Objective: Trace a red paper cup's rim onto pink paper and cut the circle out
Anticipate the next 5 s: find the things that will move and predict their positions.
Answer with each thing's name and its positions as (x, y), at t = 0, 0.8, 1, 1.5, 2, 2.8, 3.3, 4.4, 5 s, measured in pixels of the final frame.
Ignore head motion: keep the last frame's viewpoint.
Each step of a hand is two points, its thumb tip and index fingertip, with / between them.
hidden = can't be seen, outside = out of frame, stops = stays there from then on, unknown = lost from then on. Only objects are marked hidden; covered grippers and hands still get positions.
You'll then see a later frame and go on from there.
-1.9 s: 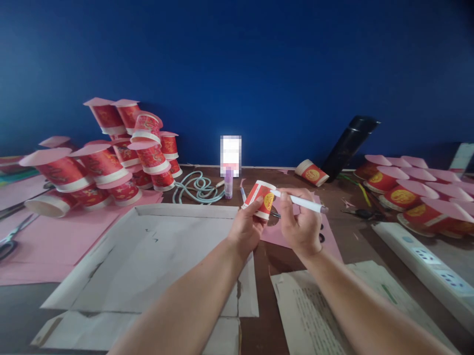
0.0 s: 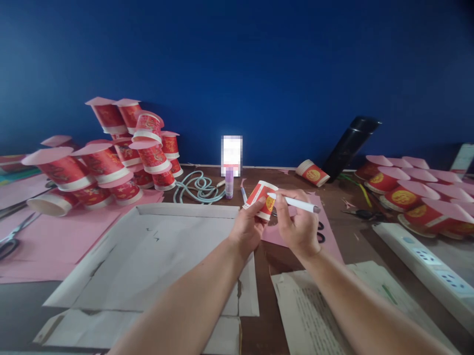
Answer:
white marker pen: (295, 203) (298, 202) (295, 203) (297, 203) (303, 200) (302, 200) (306, 200) (296, 206) (289, 206)
right hand: (280, 197)/(276, 195) (281, 198)/(279, 194) (279, 198)/(276, 196) (281, 197)/(278, 196) (285, 195)/(282, 191) (285, 194)/(282, 191) (289, 194)/(288, 187) (280, 200)/(277, 193) (275, 201)/(272, 193)

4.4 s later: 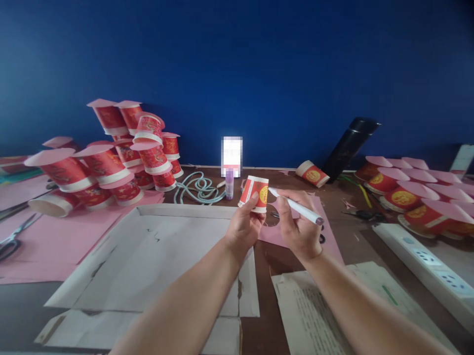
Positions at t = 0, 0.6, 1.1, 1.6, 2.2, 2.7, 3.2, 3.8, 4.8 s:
left hand: (259, 192)/(258, 190) (263, 194)/(264, 192) (265, 196)/(264, 194) (266, 196)/(266, 193) (265, 196)/(263, 192) (265, 197)/(264, 191) (267, 197)/(264, 191) (269, 196)/(266, 191) (258, 194)/(259, 191)

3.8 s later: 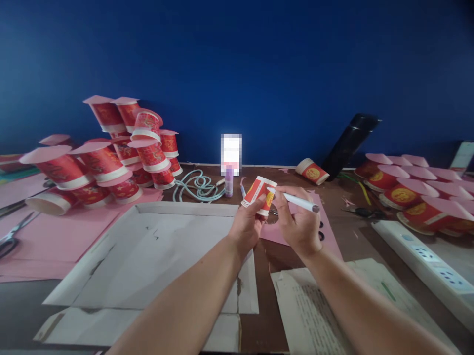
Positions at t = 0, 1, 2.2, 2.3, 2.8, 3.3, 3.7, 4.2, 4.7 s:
left hand: (268, 194)/(266, 189) (258, 191)/(258, 189) (255, 192)/(255, 188) (256, 192)/(257, 188) (257, 192)/(259, 188) stops

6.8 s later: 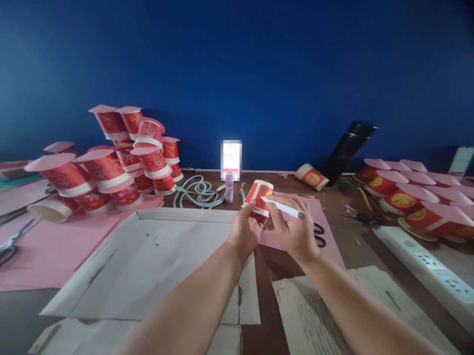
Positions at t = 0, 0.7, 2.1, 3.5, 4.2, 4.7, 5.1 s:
white marker pen: (284, 207) (285, 207) (289, 208) (284, 208) (294, 206) (289, 206) (289, 205)

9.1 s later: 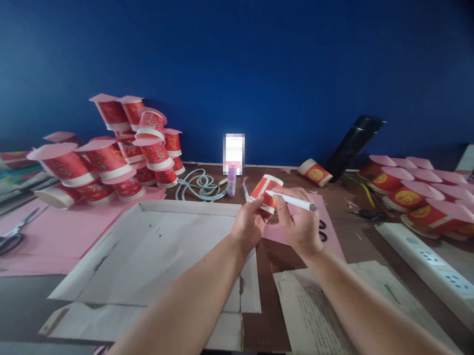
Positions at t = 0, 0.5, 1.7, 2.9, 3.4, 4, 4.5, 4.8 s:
red paper cup with gold emblem: (266, 193) (266, 193) (268, 195) (255, 185) (258, 184) stops
left hand: (264, 195)/(266, 191) (263, 196)/(267, 192) (265, 197)/(269, 193) (258, 189)/(257, 194) (258, 193)/(259, 193) stops

